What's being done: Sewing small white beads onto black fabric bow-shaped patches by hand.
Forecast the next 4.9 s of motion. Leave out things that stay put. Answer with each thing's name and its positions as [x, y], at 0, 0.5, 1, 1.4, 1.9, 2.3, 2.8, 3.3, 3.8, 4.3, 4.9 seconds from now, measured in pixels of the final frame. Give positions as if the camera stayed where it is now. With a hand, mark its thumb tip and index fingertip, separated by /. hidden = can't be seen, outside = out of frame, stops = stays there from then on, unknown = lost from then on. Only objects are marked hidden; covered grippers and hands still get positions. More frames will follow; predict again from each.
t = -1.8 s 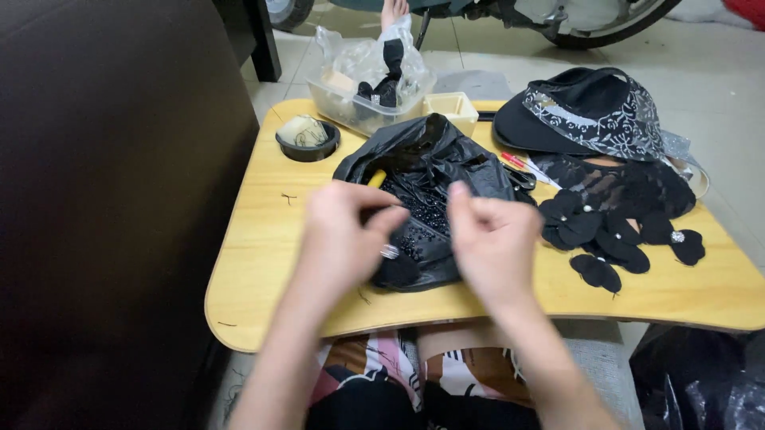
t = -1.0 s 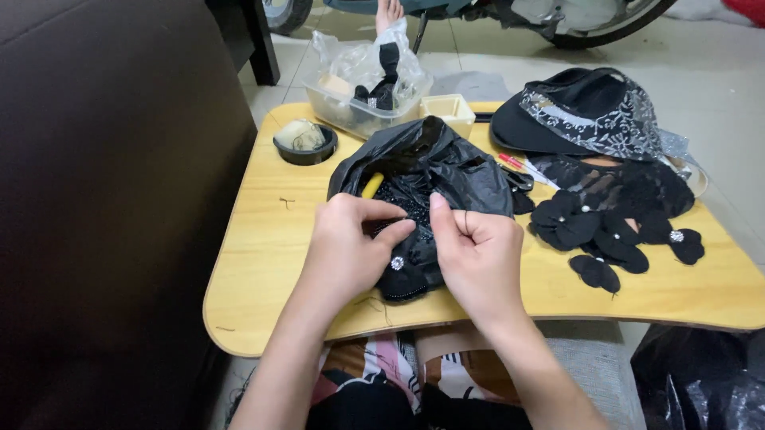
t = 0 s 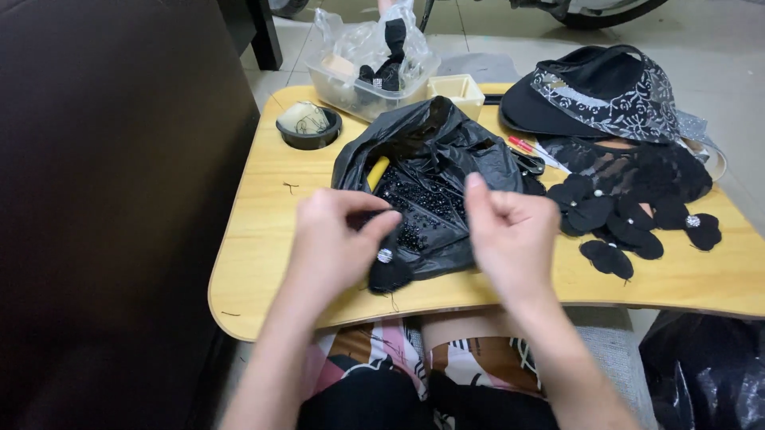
black beaded fabric bow with rhinestone: [385, 256] [403, 264] [388, 262] [426, 271] [424, 266] [412, 261] [413, 266] [417, 264] [431, 265] [442, 261] [441, 257]
left hand: [393, 220]/[392, 211] [411, 229]/[411, 217] [394, 230]/[395, 219] [435, 239]/[437, 227] [436, 231]/[435, 221] [421, 227]/[421, 216] [424, 228]/[423, 220] [420, 225]/[419, 214] [420, 220]/[424, 214] [416, 216]/[418, 220] [408, 220]/[409, 221]
right hand: [475, 180]/[491, 247] [442, 191]/[464, 266] [492, 182]/[509, 251] [469, 198]/[483, 269] [472, 199]/[489, 271] [465, 198]/[481, 269] [546, 189]/[537, 258] [437, 222]/[436, 249] [445, 216]/[438, 251] [457, 212]/[448, 243] [465, 211]/[454, 240]

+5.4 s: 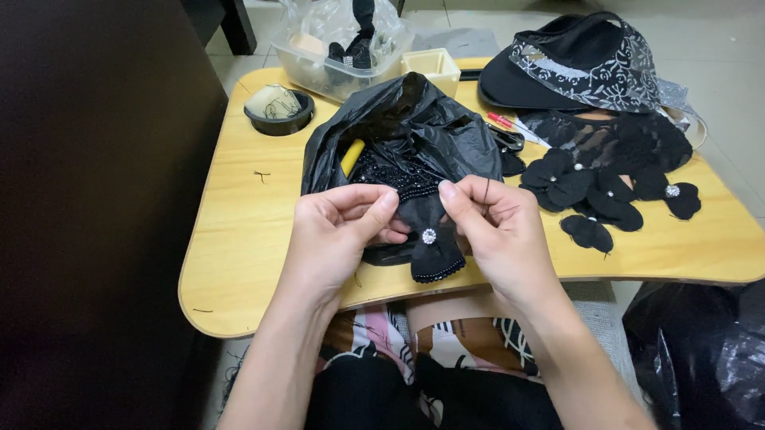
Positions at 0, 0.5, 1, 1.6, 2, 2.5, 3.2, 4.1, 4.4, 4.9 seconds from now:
black beaded fabric bow with rhinestone: [428, 236] [424, 236] [421, 238] [419, 237] [419, 237] [420, 238] [417, 244] [384, 259] [338, 253] [288, 224]
sewing needle with black thread: hidden hidden hidden hidden hidden hidden hidden hidden [451, 257] [405, 233]
left hand: [391, 198]/[395, 196] [386, 200]/[394, 199] [385, 200]/[395, 205] [382, 200]/[394, 202] [379, 193]/[397, 201] [390, 195]/[396, 203] [401, 192]/[404, 197] [401, 221]/[395, 205] [358, 210]/[357, 200] [298, 197]/[311, 177]
right hand: [442, 187]/[436, 218] [445, 190]/[439, 221] [443, 191]/[435, 224] [442, 193]/[434, 224] [442, 192]/[432, 223] [443, 193]/[432, 225] [437, 195]/[429, 230] [428, 210]/[420, 242] [417, 209]/[394, 205] [401, 241]/[387, 238]

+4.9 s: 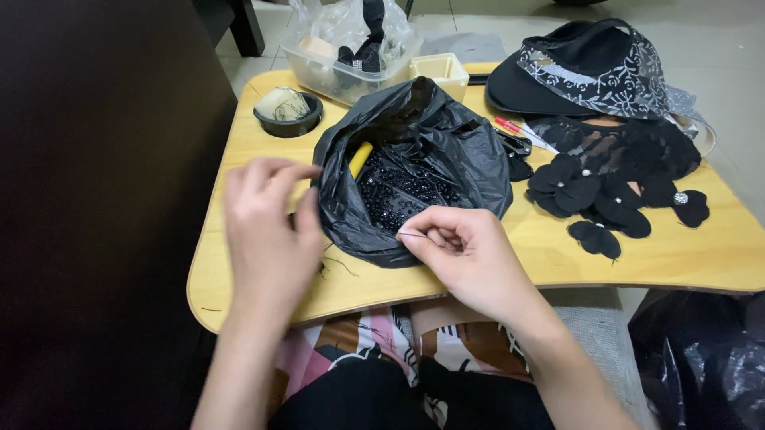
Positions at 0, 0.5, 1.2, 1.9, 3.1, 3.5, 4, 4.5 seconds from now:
black beaded fabric bow with rhinestone: [296, 225] [252, 242] stops
sewing needle with black thread: [412, 234] [430, 210] [535, 124] [474, 160] [463, 166] [456, 164] [441, 169] [414, 157]
left hand: [307, 197]/[320, 178] [401, 202]/[389, 239] [332, 187]/[326, 217] [325, 173]/[314, 207] [327, 179]/[314, 209] [321, 182]/[309, 209] [349, 183]/[356, 183] [375, 214]/[365, 224]
right hand: [409, 242]/[395, 240] [435, 228]/[430, 203] [527, 125]/[499, 123] [472, 157]/[454, 169] [467, 173]/[451, 174] [461, 174]/[446, 175] [445, 174]/[425, 183] [416, 157]/[403, 172]

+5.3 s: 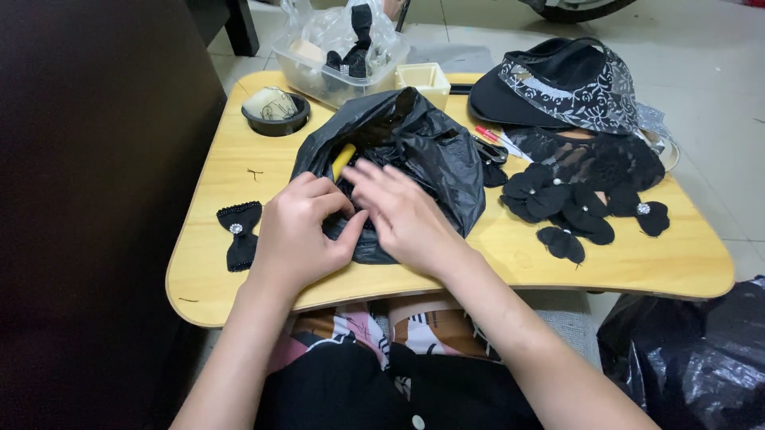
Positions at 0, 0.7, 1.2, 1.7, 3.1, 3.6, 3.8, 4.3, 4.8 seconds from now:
sewing needle with black thread: [403, 158] [405, 158] [402, 162] [390, 171] [406, 163] [412, 161] [417, 159] [424, 157] [421, 151]
left hand: [356, 215]/[347, 220] [381, 179]/[384, 170] [381, 182]/[376, 181] [379, 178]/[373, 178] [392, 191]/[392, 188] [372, 195]/[372, 194] [367, 197]/[370, 193] [346, 185]/[353, 183] [355, 184]/[362, 182]
right hand: [366, 200]/[356, 201] [407, 164]/[393, 164] [407, 165]/[397, 169] [393, 174]/[385, 182] [410, 165]/[397, 176] [414, 161]/[397, 173] [422, 163]/[406, 173] [427, 167]/[414, 177] [425, 155]/[407, 155]

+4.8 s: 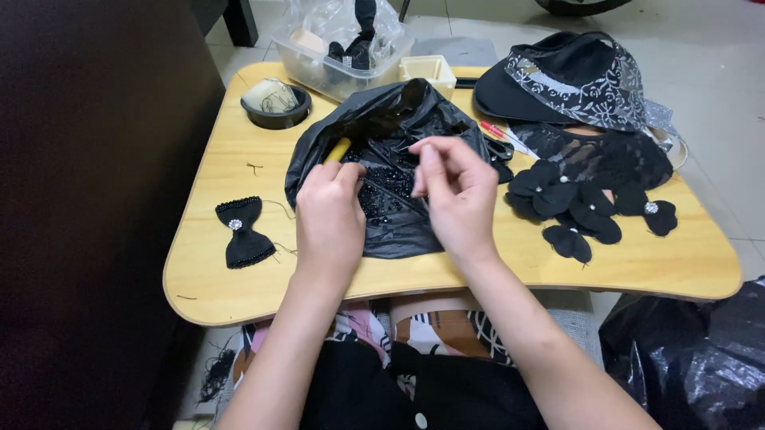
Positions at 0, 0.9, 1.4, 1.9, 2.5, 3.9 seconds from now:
sewing needle with black thread: [424, 143] [431, 159] [434, 170] [429, 171] stops
left hand: [357, 176]/[363, 174] [400, 205]/[398, 210] [397, 210]/[390, 219] [395, 211]/[388, 221] [390, 212]/[387, 223] [362, 191]/[367, 177]
right hand: [428, 148]/[410, 147] [435, 169]/[420, 179] [441, 183]/[424, 191] [435, 184]/[419, 193] stops

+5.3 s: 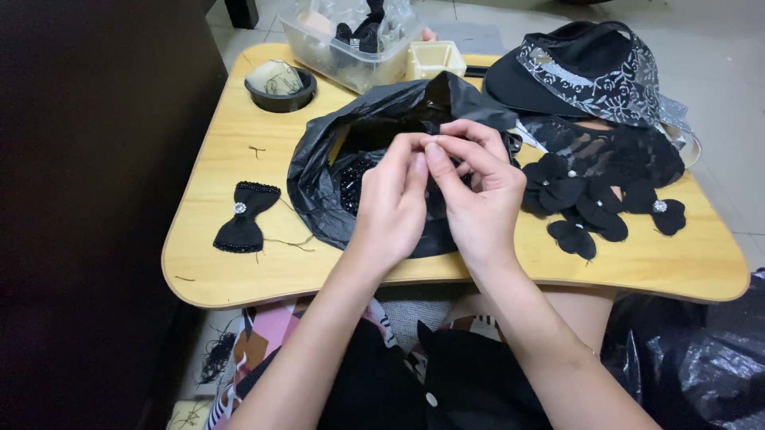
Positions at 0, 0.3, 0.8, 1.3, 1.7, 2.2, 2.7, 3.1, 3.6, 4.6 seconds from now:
sewing needle with black thread: [430, 140] [511, 107] [435, 184] [422, 213] [423, 216] [425, 217] [429, 214] [427, 212] [423, 207] [431, 203]
left hand: [420, 162]/[440, 147] [401, 158]/[407, 157] [369, 195]/[368, 192] [364, 197]/[371, 192] stops
right hand: [431, 149]/[429, 138] [501, 123]/[489, 116] [440, 183]/[435, 187] [440, 223]/[428, 215] [442, 227]/[429, 220] [435, 227]/[418, 207] [441, 220]/[426, 213] [437, 219]/[428, 218] [434, 213]/[420, 208] [444, 210]/[432, 206]

